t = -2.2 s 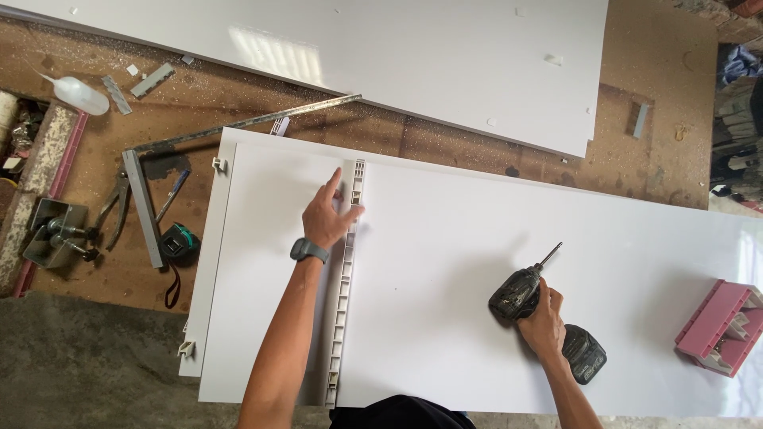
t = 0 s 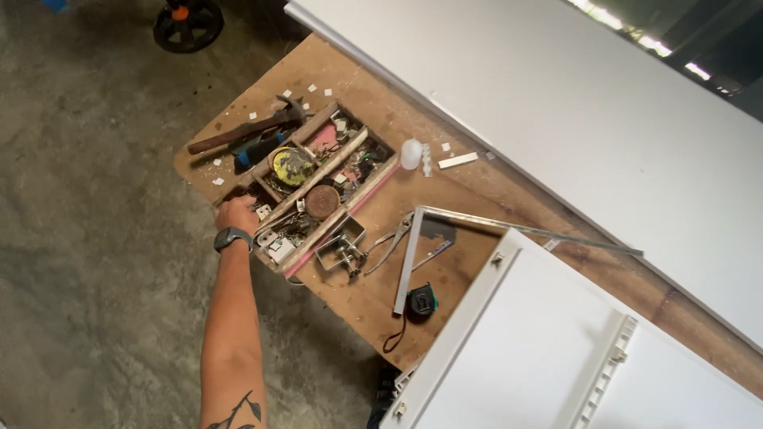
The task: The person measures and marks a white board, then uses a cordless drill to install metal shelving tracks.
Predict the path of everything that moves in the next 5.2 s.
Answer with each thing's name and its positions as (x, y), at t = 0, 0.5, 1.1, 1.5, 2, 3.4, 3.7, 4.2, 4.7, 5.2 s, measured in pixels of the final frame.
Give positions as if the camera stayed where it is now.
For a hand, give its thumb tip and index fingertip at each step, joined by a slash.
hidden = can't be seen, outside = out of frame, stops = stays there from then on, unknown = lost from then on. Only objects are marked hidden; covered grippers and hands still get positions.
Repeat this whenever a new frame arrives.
black cordless drill: hidden hidden outside outside outside outside outside (707, 372) (687, 357) (669, 336)
white slotted plastic strip: (606, 372) (606, 372) (606, 372) (606, 372) (606, 372) (606, 372) (582, 411) stops
small screw: hidden hidden hidden hidden hidden (654, 423) (668, 373) (626, 331) hidden hidden
left hand: (248, 212)/(252, 199) (286, 145)/(297, 139) (336, 135)/(338, 138) (423, 156)/(425, 161) (455, 226)/(457, 231) (647, 407)/(654, 419) (605, 307)/(583, 311) (615, 320)/(588, 317) (611, 319)/(587, 318) (601, 313)/(589, 316)

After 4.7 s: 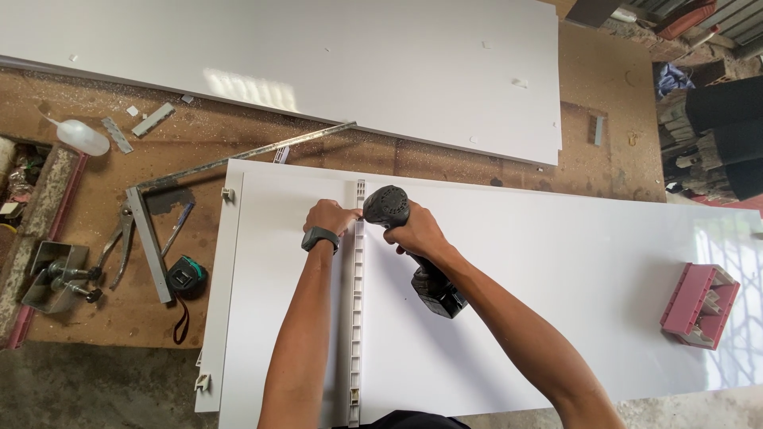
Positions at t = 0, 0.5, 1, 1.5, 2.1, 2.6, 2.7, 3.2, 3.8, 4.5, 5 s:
black cordless drill: (393, 214) (373, 207) (376, 200) (375, 203) (380, 200) (382, 204) (379, 205) (372, 208) (373, 209) (373, 200) (420, 213)
left hand: (362, 213)/(346, 223) (352, 213)/(345, 221) (357, 215)/(343, 221) (351, 212)/(343, 219) (351, 211)/(346, 218) (352, 211)/(346, 217) (353, 212)/(346, 216) (344, 211)/(345, 219) (348, 210)/(347, 218) (351, 210)/(347, 217) (358, 217)/(349, 226)
right hand: (390, 237)/(393, 220) (384, 234)/(375, 205) (387, 231)/(383, 212) (388, 231)/(380, 206) (393, 230)/(387, 213) (394, 231)/(386, 212) (393, 231)/(384, 208) (392, 233)/(377, 209) (390, 234)/(374, 205) (387, 231)/(382, 213) (429, 241)/(416, 202)

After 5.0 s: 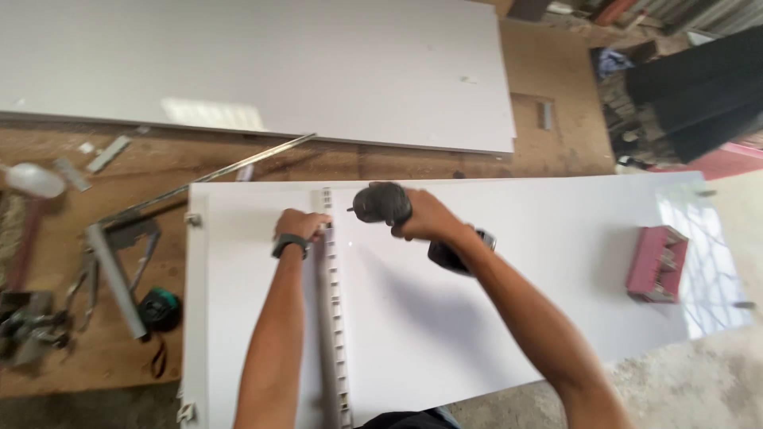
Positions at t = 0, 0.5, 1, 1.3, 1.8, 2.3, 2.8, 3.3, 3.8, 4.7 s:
black cordless drill: (386, 205) (539, 357) outside outside (619, 404) (577, 349) (468, 292) (366, 200) (343, 194) (332, 197)
pink screw organizer box: (657, 263) (657, 263) (617, 268) (610, 269) (628, 276) stops
white slotted plastic strip: (335, 303) (348, 268) (348, 268) (348, 268) (348, 268) (348, 268) (348, 268) (312, 199) (311, 197) (314, 213)
small screw: hidden hidden hidden hidden hidden (524, 272) (388, 242) (318, 203) hidden hidden
left hand: (326, 218)/(317, 229) (389, 215)/(387, 208) (600, 278)/(601, 285) (594, 279)/(595, 280) (611, 279)/(608, 282) (517, 259)/(519, 269) (376, 233)/(380, 235) (324, 220)/(313, 218) stops
right hand: (397, 231)/(381, 195) (525, 369)/(558, 328) outside/(615, 423) outside/(622, 417) (606, 389)/(634, 375) (539, 346)/(561, 308) (448, 307)/(454, 254) (365, 224)/(361, 212) (350, 216)/(351, 208) (353, 215)/(325, 188)

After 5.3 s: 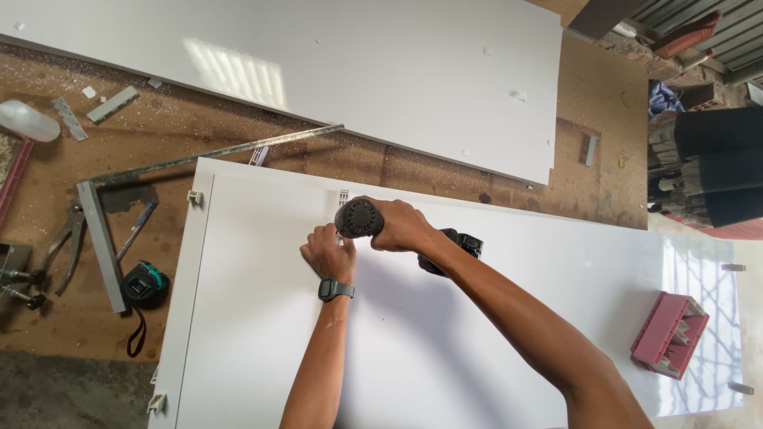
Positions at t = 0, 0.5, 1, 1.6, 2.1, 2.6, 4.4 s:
black cordless drill: (361, 219) (363, 218) (359, 217) (370, 218) (369, 214) (423, 234) (87, 192)
white slotted plastic strip: (341, 236) (340, 236) (340, 237) (344, 238) (351, 277) (359, 307) (107, 279)
left hand: (345, 233)/(339, 231) (345, 233)/(339, 229) (343, 233)/(337, 229) (350, 235)/(343, 233) (364, 291)/(339, 283) (358, 337)/(346, 333) unknown
right hand: (382, 244)/(355, 209) (383, 242)/(357, 209) (380, 242)/(355, 210) (388, 238)/(382, 226) (391, 230)/(375, 212) (430, 251)/(407, 234) (93, 221)/(102, 155)

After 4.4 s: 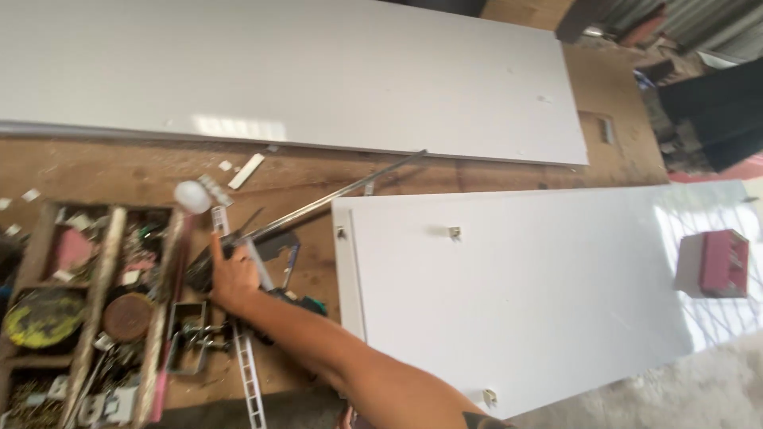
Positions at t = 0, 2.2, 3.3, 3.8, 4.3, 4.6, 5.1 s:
black cordless drill: (215, 268) (133, 359) stops
white slotted plastic strip: (243, 346) outside stops
long white board with brackets: (560, 286) (623, 255) (626, 281) (683, 216) (703, 203) (715, 215) (609, 276)
right hand: (212, 296)/(219, 234) (537, 202)/(541, 184) (731, 329)/(694, 292) (738, 200)/(726, 197) outside outside unknown

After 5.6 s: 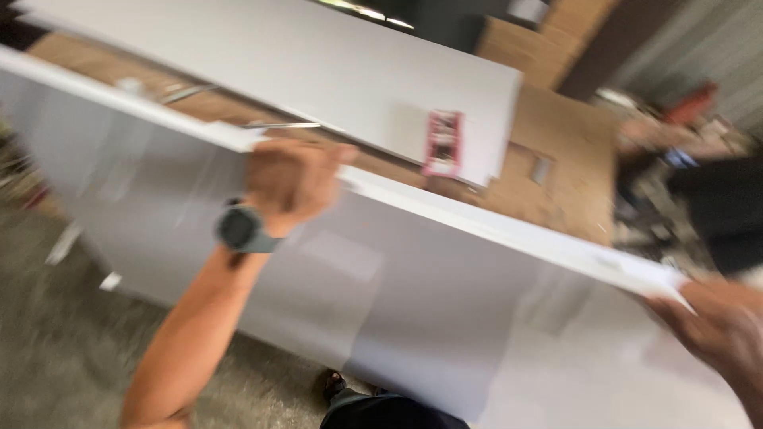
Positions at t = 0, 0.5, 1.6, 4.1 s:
long white board with brackets: (417, 298) (456, 286) (405, 265) (479, 265)
left hand: (345, 148)/(312, 186) (364, 115)/(331, 147) (351, 370)/(343, 374) outside
right hand: (641, 296)/(685, 317) (569, 217)/(597, 246) (512, 219)/(520, 226) (97, 291)/(112, 275)

